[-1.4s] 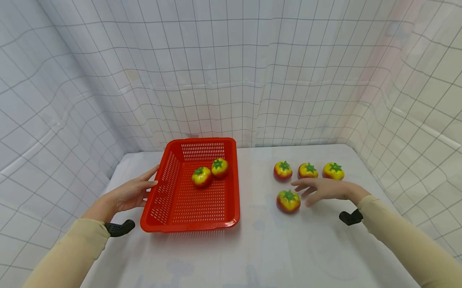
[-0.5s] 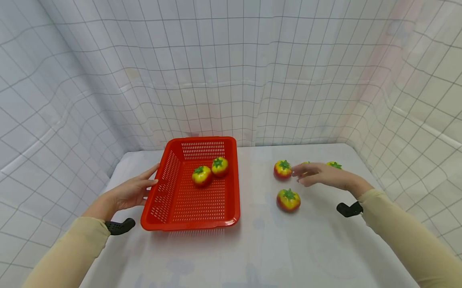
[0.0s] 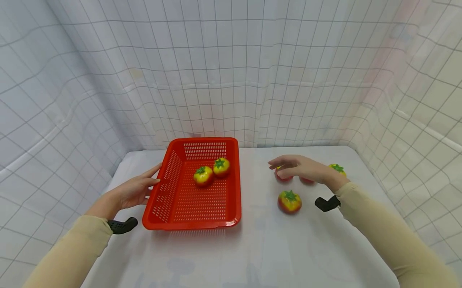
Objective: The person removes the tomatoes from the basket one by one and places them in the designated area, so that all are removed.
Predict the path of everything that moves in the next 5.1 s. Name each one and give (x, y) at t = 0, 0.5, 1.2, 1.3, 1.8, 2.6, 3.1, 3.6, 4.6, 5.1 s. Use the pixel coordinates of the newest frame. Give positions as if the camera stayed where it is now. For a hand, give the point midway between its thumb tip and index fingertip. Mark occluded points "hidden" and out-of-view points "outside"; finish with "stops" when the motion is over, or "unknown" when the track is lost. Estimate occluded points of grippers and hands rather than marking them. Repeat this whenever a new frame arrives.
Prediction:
right hand: (266, 170) (248, 165) (222, 161) (219, 162) (208, 163) (196, 168) (193, 169) (191, 172) (192, 175) (192, 179)

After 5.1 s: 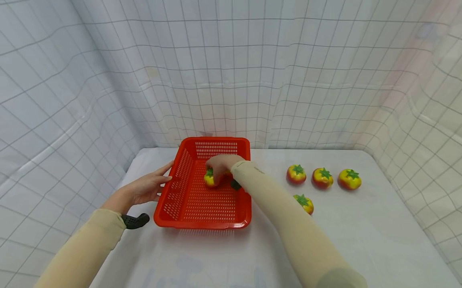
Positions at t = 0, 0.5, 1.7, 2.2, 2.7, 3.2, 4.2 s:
red and yellow tomato: (212, 178) (206, 171) (214, 174) (220, 176) (229, 176) (244, 175) (278, 182)
right hand: (202, 178) (197, 173) (205, 176) (211, 178) (220, 177) (234, 176) (268, 181)

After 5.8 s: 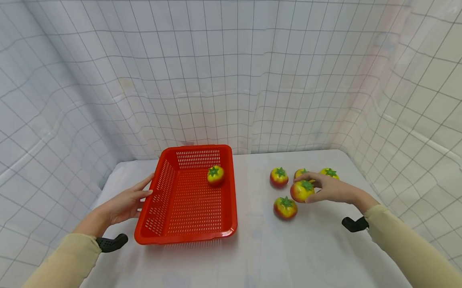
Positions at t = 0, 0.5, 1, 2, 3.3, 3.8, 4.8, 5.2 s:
red and yellow tomato: (302, 191) (307, 196) (311, 199) (314, 205) stops
right hand: (293, 190) (298, 195) (303, 198) (305, 205) stops

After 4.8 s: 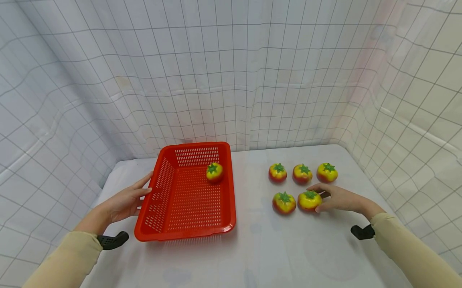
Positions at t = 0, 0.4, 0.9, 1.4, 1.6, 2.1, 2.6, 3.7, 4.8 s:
right hand: (304, 200) (305, 199) (312, 193) (304, 181) (294, 177) (266, 169) (243, 161) (215, 160) (201, 170)

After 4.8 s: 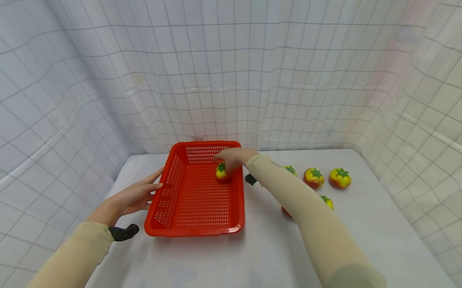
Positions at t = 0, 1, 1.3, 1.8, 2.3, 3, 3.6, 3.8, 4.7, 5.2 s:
red and yellow tomato: (224, 172) (223, 174) (221, 173) (215, 169) (218, 166) (226, 163) (240, 161) (245, 160) (261, 165) (271, 167)
right hand: (211, 168) (215, 174) (213, 173) (208, 171) (210, 168) (218, 163) (231, 163) (235, 162) (251, 165) (262, 167)

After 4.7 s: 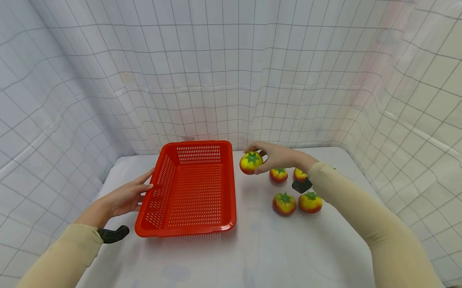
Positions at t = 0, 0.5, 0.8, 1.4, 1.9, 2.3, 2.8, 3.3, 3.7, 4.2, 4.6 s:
red and yellow tomato: (250, 163) (261, 165) (268, 167) (280, 172) (288, 175) (299, 178) (309, 180) (321, 183) (330, 184) (335, 186) (338, 191)
right hand: (242, 163) (252, 165) (260, 167) (271, 171) (279, 175) (289, 178) (300, 180) (311, 181) (321, 182) (328, 185) (330, 189)

